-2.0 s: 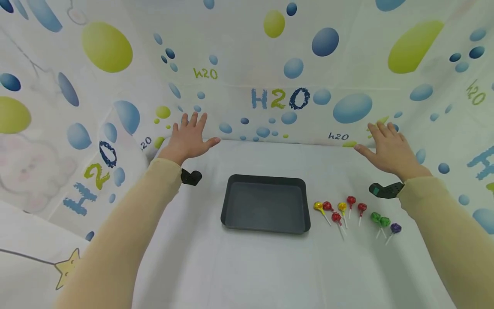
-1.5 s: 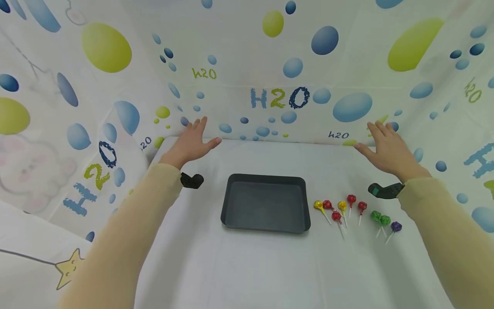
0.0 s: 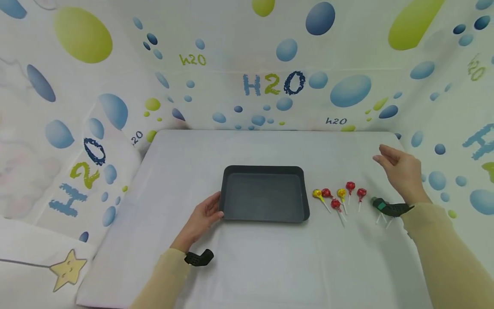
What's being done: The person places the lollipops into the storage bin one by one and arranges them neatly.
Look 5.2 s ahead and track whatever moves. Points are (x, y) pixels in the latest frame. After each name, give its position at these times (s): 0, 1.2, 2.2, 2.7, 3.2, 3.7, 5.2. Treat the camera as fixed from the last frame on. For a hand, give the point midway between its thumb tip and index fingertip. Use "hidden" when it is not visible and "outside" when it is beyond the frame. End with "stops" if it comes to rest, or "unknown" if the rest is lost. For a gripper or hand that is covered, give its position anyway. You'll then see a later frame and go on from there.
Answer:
purple lollipop: (395, 216) (395, 216) (393, 195) (343, 172) (292, 167) (264, 171) (239, 177)
right hand: (370, 151) (393, 210) (387, 193) (337, 170) (287, 163) (257, 167) (232, 179)

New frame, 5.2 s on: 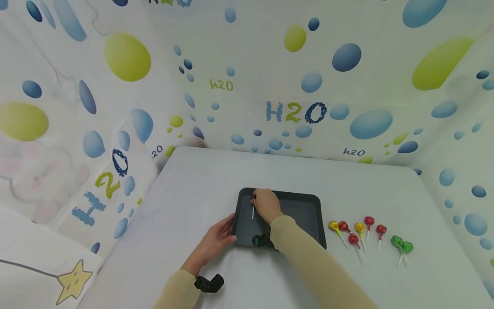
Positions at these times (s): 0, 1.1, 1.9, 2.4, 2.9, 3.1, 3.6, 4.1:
right hand: (246, 198) (248, 201) (248, 198) (257, 191) (292, 180) (314, 180) (370, 206) (403, 231)

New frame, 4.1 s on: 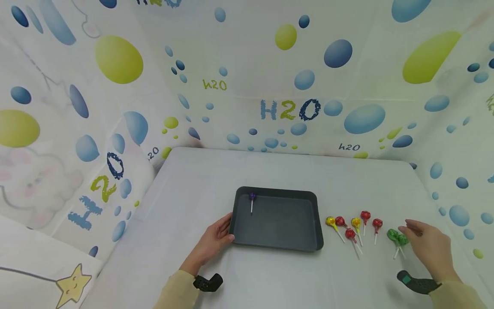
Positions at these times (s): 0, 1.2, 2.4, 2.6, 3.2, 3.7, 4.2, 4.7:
green lollipop: (402, 240) (402, 240) (405, 223) (390, 214) (329, 195) (289, 192) (270, 196) (265, 199)
right hand: (398, 226) (397, 239) (400, 221) (385, 213) (322, 193) (283, 189) (263, 194) (258, 197)

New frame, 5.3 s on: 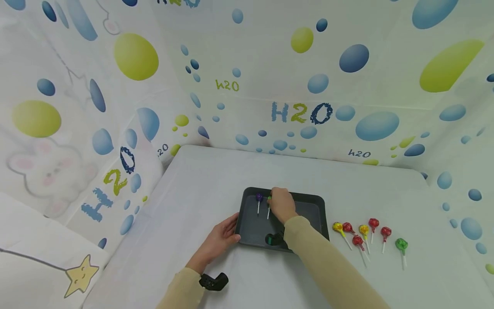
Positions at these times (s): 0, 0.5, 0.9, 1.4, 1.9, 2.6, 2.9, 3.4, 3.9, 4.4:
right hand: (263, 201) (263, 201) (263, 201) (263, 201) (266, 198) (303, 183) (341, 182) (387, 205) (405, 236) (403, 248)

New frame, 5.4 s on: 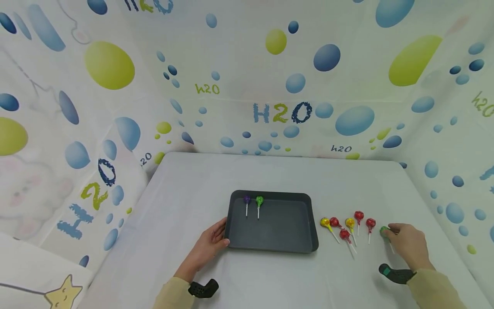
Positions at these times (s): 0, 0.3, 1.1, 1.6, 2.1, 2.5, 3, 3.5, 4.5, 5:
green lollipop: (385, 233) (384, 233) (388, 220) (357, 203) (313, 195) (291, 197) (277, 202) (272, 203) stops
right hand: (381, 231) (379, 233) (383, 219) (353, 202) (309, 193) (286, 194) (272, 199) (267, 200) stops

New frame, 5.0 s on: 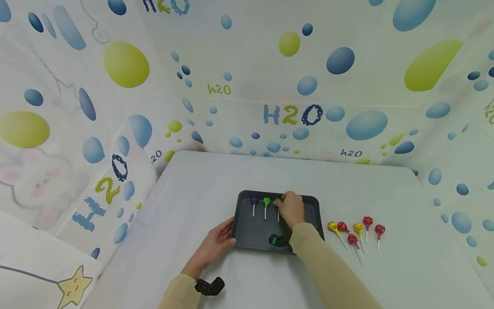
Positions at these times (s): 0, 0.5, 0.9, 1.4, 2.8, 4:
right hand: (272, 202) (275, 200) (283, 195) (322, 191) (377, 224) (374, 229)

